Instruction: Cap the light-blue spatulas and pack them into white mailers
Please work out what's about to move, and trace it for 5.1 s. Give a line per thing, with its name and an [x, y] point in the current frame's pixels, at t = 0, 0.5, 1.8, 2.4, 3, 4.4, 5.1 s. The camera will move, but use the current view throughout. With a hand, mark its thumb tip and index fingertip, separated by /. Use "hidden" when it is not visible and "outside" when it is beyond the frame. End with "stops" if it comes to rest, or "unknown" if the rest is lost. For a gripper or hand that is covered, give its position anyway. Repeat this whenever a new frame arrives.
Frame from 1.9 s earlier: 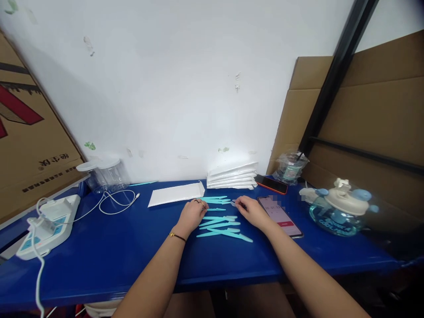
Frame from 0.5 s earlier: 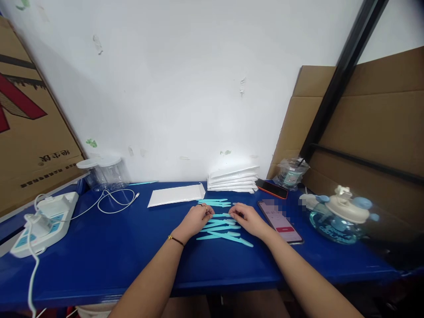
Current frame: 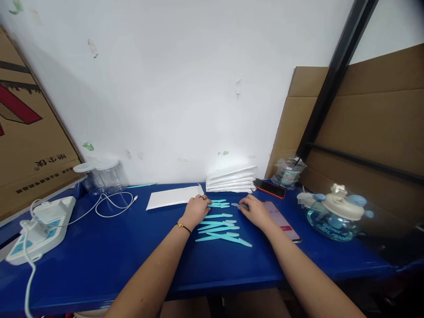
right hand: [240, 206]/[239, 205] [232, 199]/[230, 197] [244, 198]/[244, 199] [235, 200]/[233, 203] [229, 205]/[226, 207] [233, 201]/[231, 202] [229, 205]/[226, 207]

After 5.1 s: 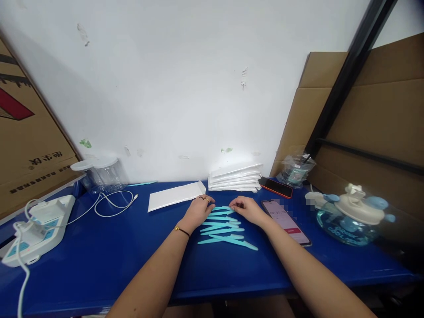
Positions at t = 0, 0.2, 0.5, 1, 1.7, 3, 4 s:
bunch of light-blue spatulas: [222, 227] [223, 226] [229, 226] [228, 234] [227, 216] [255, 217] [260, 173]
white padded mailer: [177, 196] [177, 196] [177, 196] [177, 196] [177, 196] [174, 201] [213, 213]
left hand: [215, 206]/[215, 203] [221, 232]/[220, 202] [225, 242]/[229, 218] [225, 241]/[225, 233] [237, 219]/[233, 217] [189, 207]/[186, 190] [226, 210]/[212, 182]
right hand: [233, 206]/[230, 207] [237, 227]/[230, 201] [234, 243]/[227, 215] [235, 238]/[230, 231] [221, 211]/[214, 200] [250, 198]/[244, 200] [251, 147]/[238, 163]

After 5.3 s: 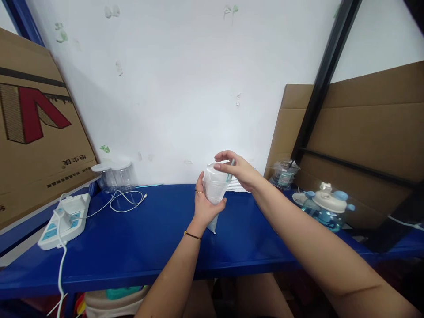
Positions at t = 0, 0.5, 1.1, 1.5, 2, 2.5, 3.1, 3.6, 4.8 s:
white padded mailer: [215, 194] [215, 195] [219, 207] [224, 221] [229, 176] [231, 168] [211, 171] [194, 171] [224, 215]
stack of white mailers: [236, 185] [236, 185] [236, 185] [236, 185] [233, 180] [231, 178] [212, 179] [195, 178] [225, 178]
left hand: [224, 200]/[202, 174] [222, 200]/[200, 175] [223, 192]/[226, 187] [226, 215]/[226, 215] [198, 170]/[219, 181] [214, 174]/[211, 175] [194, 176]/[194, 178] [177, 174]/[174, 172] [202, 227]/[207, 208]
right hand: [216, 165]/[216, 159] [225, 179]/[220, 169] [234, 195]/[218, 189] [257, 213]/[243, 215] [252, 167]/[249, 164] [242, 168]/[247, 170] [222, 172]/[225, 178] [213, 168]/[215, 170] [248, 224]/[242, 222]

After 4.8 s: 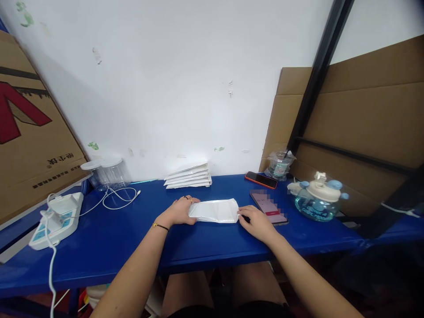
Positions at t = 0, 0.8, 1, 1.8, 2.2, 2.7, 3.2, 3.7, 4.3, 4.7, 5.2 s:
bunch of light-blue spatulas: hidden hidden hidden hidden [233, 208] [228, 213] [226, 210] [226, 210] [217, 206] [212, 210] [214, 209]
white padded mailer: [214, 210] [218, 202] [217, 202] [215, 200] [213, 198] [203, 205] [206, 198] [203, 195] [190, 182] [172, 178] [188, 184]
left hand: [195, 222]/[201, 203] [194, 198]/[205, 184] [192, 204]/[200, 190] [196, 196]/[206, 183] [195, 198]/[207, 179] [179, 209]/[196, 188] [186, 197]/[202, 179] [205, 184]/[204, 174] [187, 165]/[185, 161] [168, 158]/[166, 156] [182, 170]/[179, 171]
right hand: [241, 217]/[236, 215] [235, 205]/[237, 190] [234, 207]/[234, 193] [229, 215]/[231, 193] [222, 222]/[227, 194] [222, 222]/[224, 198] [221, 221]/[220, 201] [219, 216]/[218, 200] [218, 210]/[217, 203] [218, 211]/[217, 204] [214, 198]/[215, 203]

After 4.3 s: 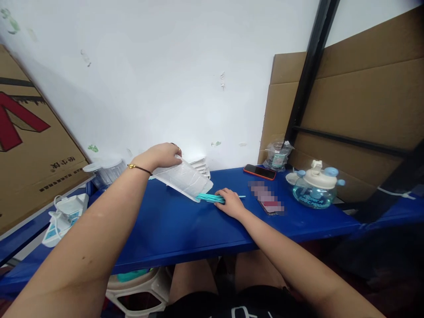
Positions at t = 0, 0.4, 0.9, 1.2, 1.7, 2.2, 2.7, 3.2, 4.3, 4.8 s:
bunch of light-blue spatulas: [212, 199] [208, 203] [207, 201] [207, 201] [207, 201] [211, 194] [212, 185] [207, 184] stops
white padded mailer: [184, 178] [166, 174] [183, 180] [169, 192] [154, 203] [151, 199] stops
left hand: [181, 161]/[180, 158] [161, 156]/[161, 154] [176, 166]/[174, 167] [161, 180]/[160, 183] [174, 190]/[174, 183] [214, 200]/[211, 187] [209, 192]/[210, 189] [207, 198]/[207, 200] [201, 190]/[201, 192] [199, 198]/[198, 196]
right hand: [216, 203]/[215, 196] [215, 204]/[215, 198] [210, 192]/[211, 196] [222, 191]/[224, 199] [229, 190]/[226, 184] [217, 199]/[216, 188] [224, 193]/[223, 189] [225, 198]/[226, 199] [226, 187]/[224, 188] [219, 191]/[220, 191]

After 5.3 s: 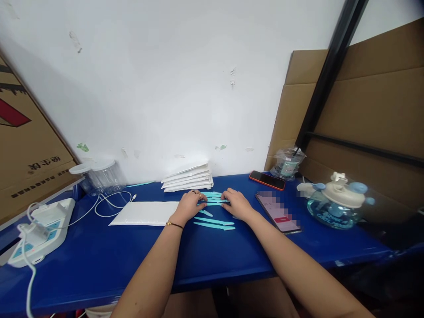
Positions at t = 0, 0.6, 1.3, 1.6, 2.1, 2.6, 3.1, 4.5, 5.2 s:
bunch of light-blue spatulas: [213, 200] [212, 212] stops
left hand: [206, 205]/[207, 201] [204, 203]/[203, 203] [202, 209]/[201, 209] [212, 210]/[210, 210] [212, 220]/[211, 218] [211, 208]/[213, 204] [201, 213]/[203, 215] [206, 203]/[206, 200] [203, 206]/[202, 209]
right hand: [224, 204]/[223, 201] [227, 203]/[227, 204] [224, 204]/[223, 203] [226, 207]/[227, 210] [231, 202]/[231, 201] [231, 207]/[231, 208] [239, 204]/[238, 205] [232, 196]/[232, 195] [234, 201]/[235, 201]

